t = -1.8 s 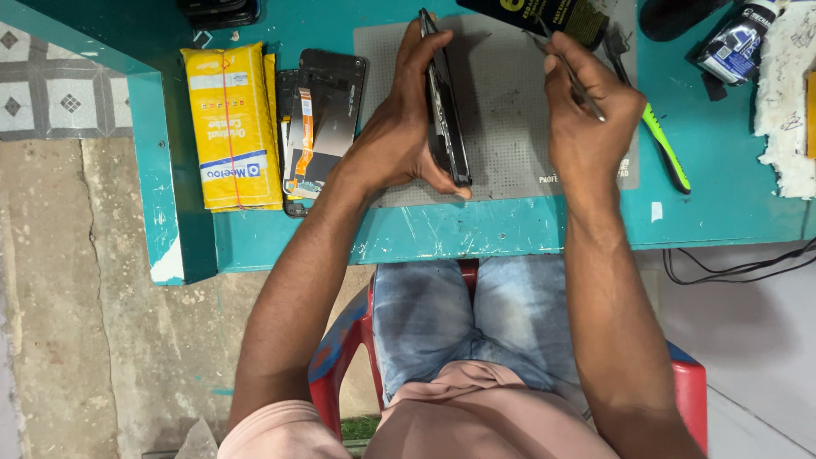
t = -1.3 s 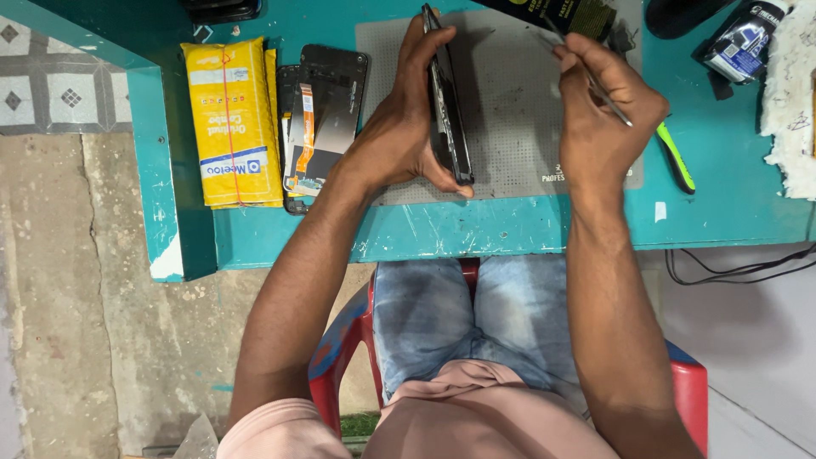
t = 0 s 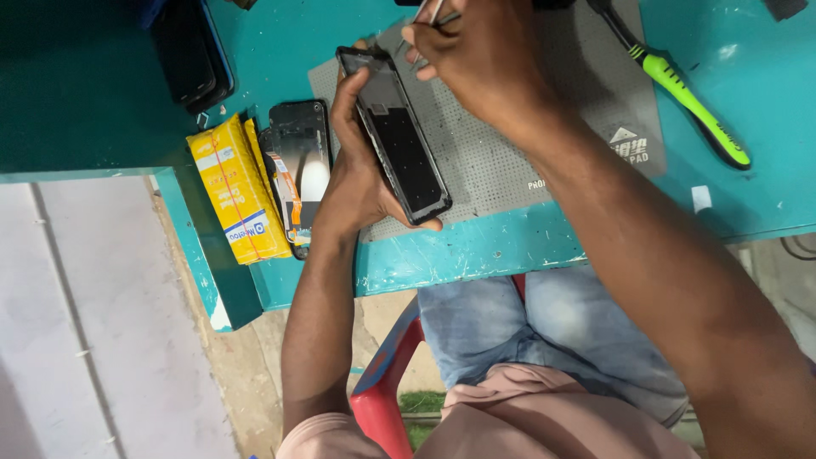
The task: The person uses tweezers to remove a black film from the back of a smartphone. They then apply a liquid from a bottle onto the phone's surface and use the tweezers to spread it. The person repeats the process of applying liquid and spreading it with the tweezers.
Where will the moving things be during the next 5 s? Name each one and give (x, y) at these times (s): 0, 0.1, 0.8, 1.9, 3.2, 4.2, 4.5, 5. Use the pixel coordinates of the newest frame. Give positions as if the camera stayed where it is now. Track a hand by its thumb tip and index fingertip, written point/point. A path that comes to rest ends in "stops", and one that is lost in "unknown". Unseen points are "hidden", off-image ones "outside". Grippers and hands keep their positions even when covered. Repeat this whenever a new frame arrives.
black smartphone frame: (395, 135) (393, 136) (393, 137) (398, 132) (400, 130) (394, 119) stops
metal tweezers: (426, 15) (419, 13) (420, 32) (409, 34) (428, 58) (435, 77) (440, 84) (445, 91)
left hand: (441, 236)/(353, 82) (440, 237)/(353, 80) (438, 246)/(333, 75) (445, 242)/(342, 66) (448, 234)/(340, 62) (437, 216)/(336, 56) (440, 213)/(333, 62) (441, 211)/(331, 58)
right hand: (413, 28)/(417, 28) (402, 29)/(410, 33) (396, 41)/(406, 48) (401, 52)/(406, 70) (410, 79)/(421, 61) (415, 105)/(427, 78) (423, 121)/(432, 91) (423, 129)/(436, 102)

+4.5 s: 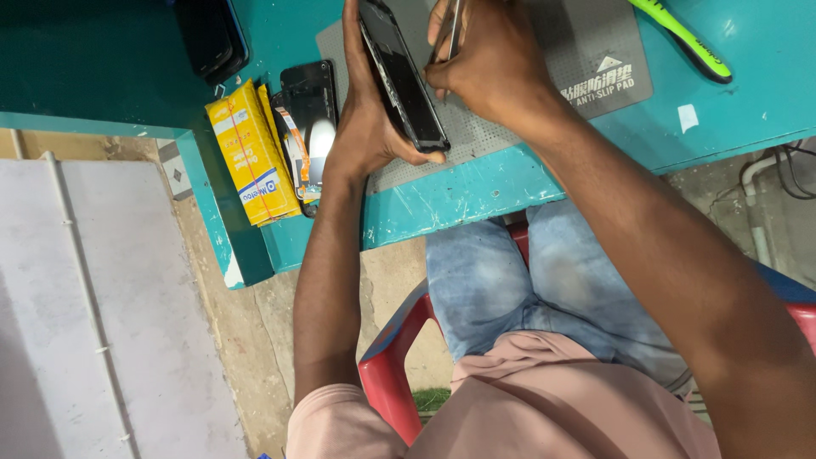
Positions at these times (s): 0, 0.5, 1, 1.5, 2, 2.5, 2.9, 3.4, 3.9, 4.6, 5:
black smartphone frame: (402, 68) (401, 71) (402, 72) (384, 81) (361, 104) (371, 103) (364, 107) (372, 103) (365, 104) (396, 84) (405, 95)
metal tweezers: (447, 28) (453, 35) (457, 37) (469, 31) (463, 50) (471, 59) (490, 56) (489, 49) (501, 28) (475, 33) (470, 53)
left hand: (453, 167)/(343, 12) (454, 162)/(341, 9) (459, 165)/(341, 0) (436, 185)/(321, 23) (439, 195)/(282, 32) (434, 207)/(295, 36) (428, 207)/(289, 40) (429, 214)/(294, 42) (425, 219)/(294, 46) (442, 197)/(345, 24) (443, 201)/(362, 29)
right hand: (432, 69)/(440, 36) (433, 79)/(444, 46) (438, 76)/(447, 48) (438, 69)/(448, 47) (421, 99)/(437, 121) (429, 110)/(428, 113) (439, 110)/(441, 102) (449, 81)/(435, 79) (434, 72)/(446, 51) (437, 73)/(444, 53) (438, 89)/(444, 76)

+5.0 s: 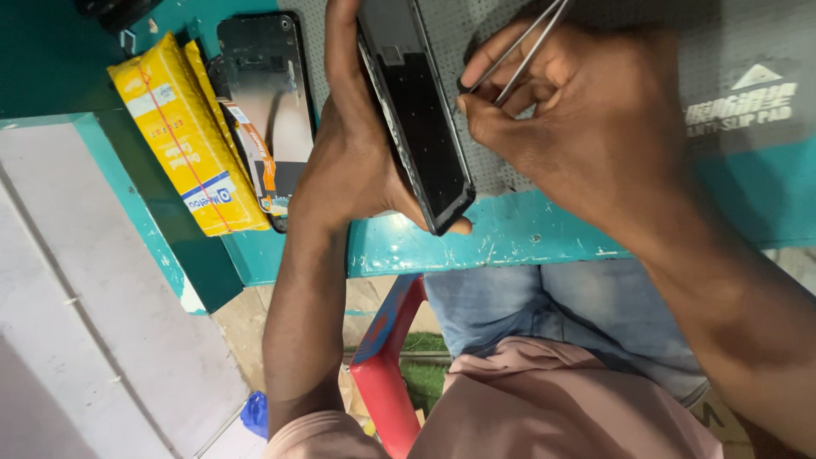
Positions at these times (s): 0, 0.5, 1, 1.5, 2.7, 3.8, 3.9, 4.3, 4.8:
black smartphone frame: (413, 102) (418, 115) (410, 118) (410, 119) (405, 82) (412, 84) (409, 83) stops
metal tweezers: (523, 48) (525, 55) (521, 59) (514, 67) (544, 121) (557, 128) (559, 130) (548, 120) (559, 130)
left hand: (459, 234)/(343, 0) (465, 243)/(348, 10) (459, 241)/(330, 7) (455, 242)/(328, 22) (447, 196)/(331, 8) (447, 192)/(342, 10) stops
right hand: (467, 103)/(478, 82) (465, 81)/(502, 103) (481, 96)/(497, 96) (466, 91)/(498, 99) (498, 148)/(508, 130) (506, 169)/(511, 163) (507, 170)/(511, 164) (501, 146)/(509, 144) (508, 174)/(515, 160)

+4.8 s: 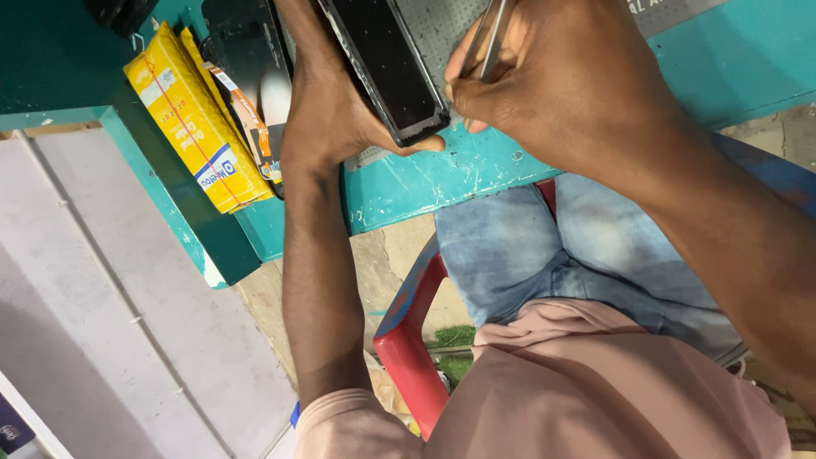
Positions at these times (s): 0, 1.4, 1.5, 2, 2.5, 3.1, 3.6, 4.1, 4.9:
black smartphone frame: (376, 41) (370, 38) (369, 37) (364, 40) (271, 64) (248, 139) (236, 167) (217, 161) (243, 139)
metal tweezers: (487, 36) (483, 43) (480, 52) (595, 24) (497, 77) stops
green and black toothbrush: hidden hidden hidden outside outside outside outside (513, 142) (561, 117)
left hand: (436, 152)/outside (437, 151)/outside (437, 151)/outside (436, 174)/outside (426, 171)/(132, 2) (402, 263)/(56, 67) (368, 286)/(58, 79) (364, 292)/(32, 82) (390, 267)/(83, 68)
right hand: (461, 97)/(467, 84) (462, 101)/(461, 111) (457, 121)/(459, 126) (519, 22)/(513, 3) outside outside (364, 15)/(307, 3) (451, 182)/(418, 182) (482, 165)/(456, 161)

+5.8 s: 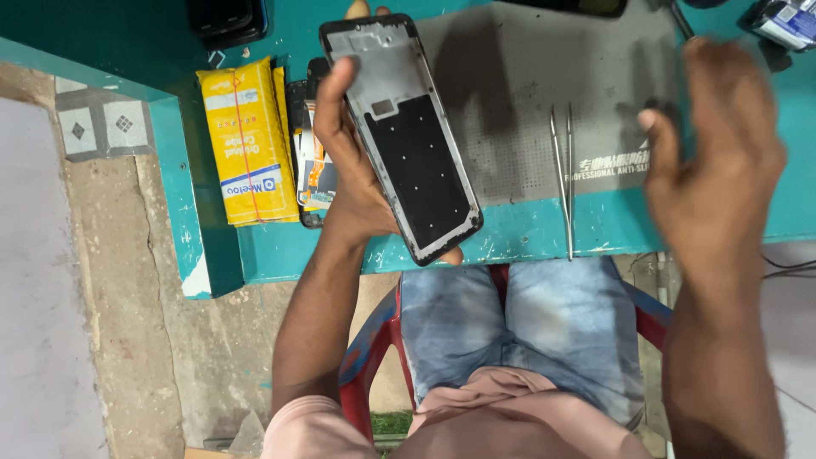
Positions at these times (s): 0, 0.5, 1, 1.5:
black smartphone frame: (402, 138) (438, 144) (453, 135) (445, 137)
metal tweezers: (564, 179) (562, 180) (622, 158) (600, 127)
green and black toothbrush: (689, 36) (695, 69) (695, 69) hidden
left hand: (463, 260)/(340, 66) (455, 267)/(420, 99) (467, 256)/(446, 99) (466, 251)/(430, 88)
right hand: (657, 122)/(672, 69) (598, 188)/(554, 169) (578, 170)/(604, 150) (524, 179)/(564, 140)

